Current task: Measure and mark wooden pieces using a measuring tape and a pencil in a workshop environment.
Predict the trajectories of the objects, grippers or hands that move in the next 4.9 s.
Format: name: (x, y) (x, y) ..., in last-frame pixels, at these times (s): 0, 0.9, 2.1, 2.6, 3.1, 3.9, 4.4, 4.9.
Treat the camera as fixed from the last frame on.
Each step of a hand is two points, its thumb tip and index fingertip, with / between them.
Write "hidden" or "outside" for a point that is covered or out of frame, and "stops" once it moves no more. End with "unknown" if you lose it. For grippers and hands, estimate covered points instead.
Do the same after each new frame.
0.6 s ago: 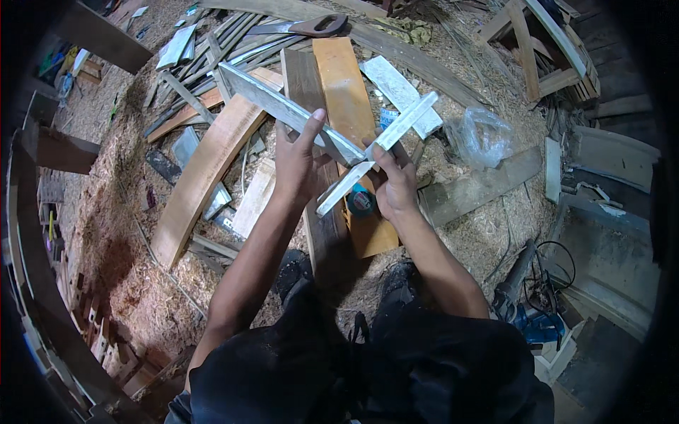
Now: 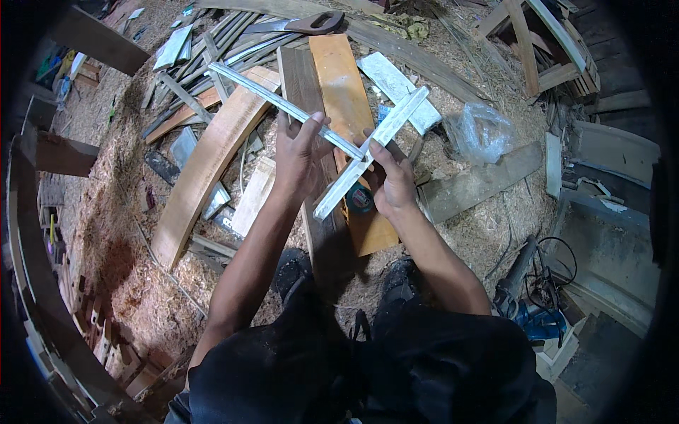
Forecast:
white painted board: (371, 152) (377, 150) (396, 145) (394, 144) (395, 144) (396, 144) (400, 145) (401, 147)
left hand: (320, 115)/(309, 110) (329, 120)/(314, 112) (342, 123)/(323, 108) (339, 122)/(321, 109) (338, 120)/(320, 107) (338, 127)/(323, 109) (326, 124)/(316, 106) (317, 119)/(309, 101)
right hand: (372, 145)/(369, 133) (379, 143)/(374, 129) (400, 142)/(392, 117) (397, 141)/(393, 114) unknown

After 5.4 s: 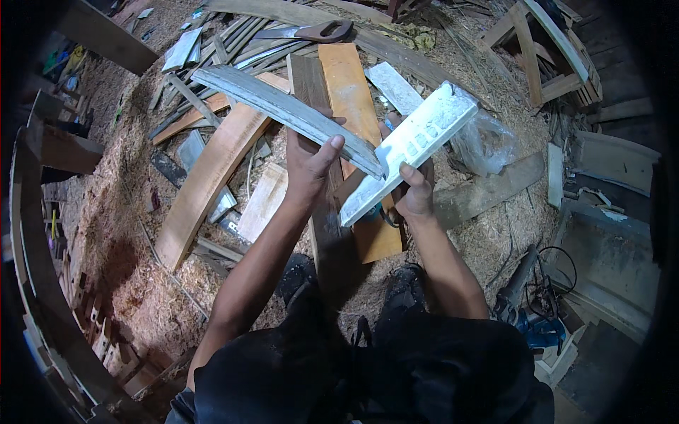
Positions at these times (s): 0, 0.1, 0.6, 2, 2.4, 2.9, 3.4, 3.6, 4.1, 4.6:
long gray weathered board: (291, 114) (290, 114) (289, 115) (286, 123) (286, 125) (278, 136) (279, 135) (279, 138) (277, 141) (274, 140)
white painted board: (408, 152) (407, 151) (409, 150) (412, 150) (412, 150) (424, 148) (432, 150) (432, 151) (428, 153) (424, 153)
left hand: (340, 137)/(323, 114) (343, 138)/(322, 115) (346, 144)/(322, 118) (347, 156)/(329, 121) (346, 158)/(329, 123) (346, 176)/(328, 114) (355, 183)/(322, 106) (365, 194)/(322, 109) (371, 200)/(353, 136) (371, 192)/(351, 134)
right hand: (405, 168)/(406, 117) (402, 169)/(405, 117) (403, 164)/(407, 116) (404, 164)/(406, 118) (403, 167)/(408, 117) (402, 178)/(422, 115) (402, 182)/(428, 118) (401, 183)/(424, 123) (397, 186)/(414, 132) (393, 187)/(413, 130)

